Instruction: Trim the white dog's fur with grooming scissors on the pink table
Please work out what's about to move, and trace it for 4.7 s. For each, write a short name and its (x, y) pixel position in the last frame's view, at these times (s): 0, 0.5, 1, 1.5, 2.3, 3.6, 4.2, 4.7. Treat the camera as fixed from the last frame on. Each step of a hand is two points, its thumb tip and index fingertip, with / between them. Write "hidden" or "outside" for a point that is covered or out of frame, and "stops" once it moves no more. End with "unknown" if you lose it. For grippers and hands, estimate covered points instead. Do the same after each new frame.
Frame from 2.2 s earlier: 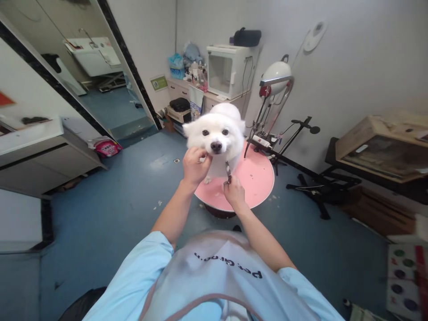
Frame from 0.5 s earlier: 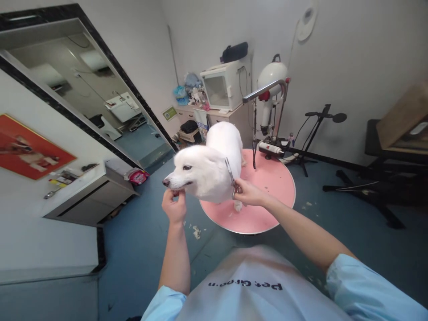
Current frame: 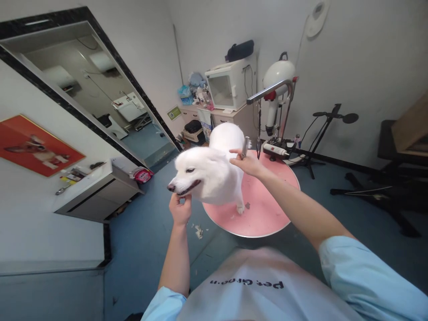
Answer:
metal grooming scissors: (245, 148) (228, 149) (212, 150) (237, 203) (229, 226) (219, 197) (220, 185) (221, 183)
fluffy white dog: (214, 168) (208, 167) (211, 175) (182, 187) (169, 199) (178, 186) (186, 184) (188, 184)
left hand: (188, 192)/(188, 195) (184, 192)/(184, 194) (212, 163)/(209, 168) (199, 182)/(192, 188) (189, 187)/(188, 190) (194, 180)/(190, 184) (193, 176)/(195, 180) (194, 175)/(195, 180)
right hand: (231, 160)/(230, 157) (223, 153)/(225, 156) (213, 153)/(215, 155) (236, 222)/(235, 212) (223, 246)/(223, 231) (220, 217)/(219, 206) (226, 203)/(223, 194) (229, 199)/(225, 192)

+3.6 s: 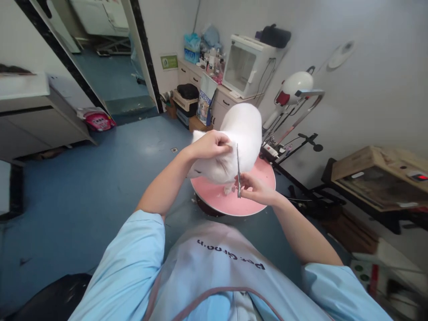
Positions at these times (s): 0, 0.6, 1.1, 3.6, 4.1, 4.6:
metal grooming scissors: (239, 174) (245, 163) (246, 161) (244, 208) (219, 240) (219, 235)
purple grooming comb: hidden hidden hidden hidden (208, 158) (193, 194)
fluffy white dog: (229, 147) (225, 150) (224, 151) hidden (235, 156) (235, 156)
right hand: (237, 192)/(235, 182) (247, 182)/(243, 172) (250, 178)/(246, 172) (235, 216)/(239, 215) (213, 239)/(217, 240) (212, 223)/(211, 233)

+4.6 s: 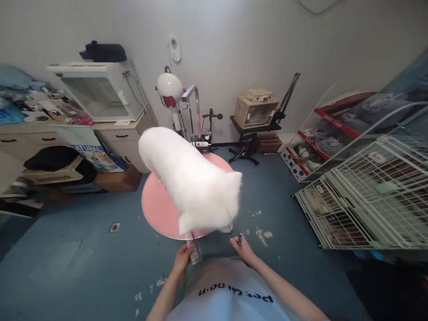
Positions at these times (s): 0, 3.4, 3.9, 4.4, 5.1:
metal grooming scissors: (240, 239) (231, 191) (216, 200) (215, 190) (213, 183)
purple grooming comb: (195, 247) (227, 188) (235, 188) stops
right hand: (228, 239)/(234, 246) (225, 193)/(227, 195) (220, 210)/(215, 203) (222, 200)/(215, 196) (224, 192)/(218, 189)

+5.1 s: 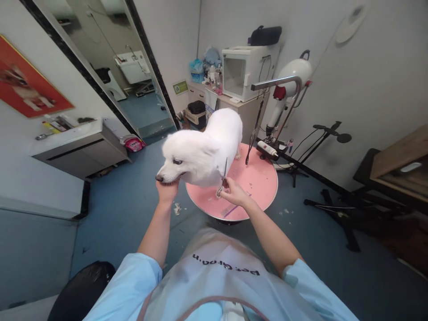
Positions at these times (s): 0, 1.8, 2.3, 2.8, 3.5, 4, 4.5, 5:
metal grooming scissors: (223, 177) hidden (215, 189) (214, 186) (220, 179) (224, 173) stops

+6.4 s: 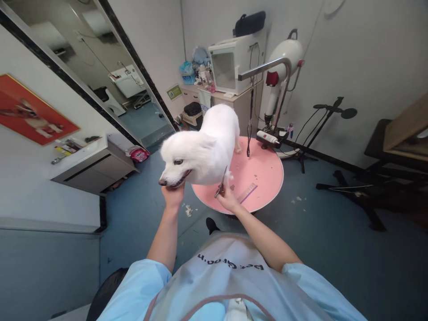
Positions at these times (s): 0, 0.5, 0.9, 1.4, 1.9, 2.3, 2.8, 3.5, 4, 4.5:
metal grooming scissors: (222, 183) (219, 184) (217, 185) (219, 182) (216, 184) (213, 185) (216, 179) (219, 173) (220, 170) (223, 168)
left hand: (185, 176)/(177, 171) (185, 176)/(178, 172) (186, 177)/(181, 172) (186, 177)/(184, 175) (188, 174)/(186, 177) (188, 171)/(186, 176) stops

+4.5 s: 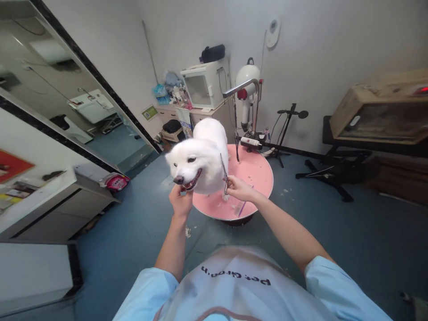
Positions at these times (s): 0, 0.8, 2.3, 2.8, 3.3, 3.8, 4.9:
metal grooming scissors: (225, 175) (219, 190) (218, 188) (218, 187) (221, 179) (223, 176) (216, 169)
left hand: (192, 184)/(189, 190) (192, 179)/(190, 186) (186, 182)/(182, 185) (185, 183)/(179, 182) unknown
right hand: (226, 192)/(221, 183) (216, 199)/(218, 192) (214, 202)/(217, 197) (217, 201)/(220, 197) (223, 193)/(223, 188) (226, 190)/(225, 185) (224, 185)/(223, 181)

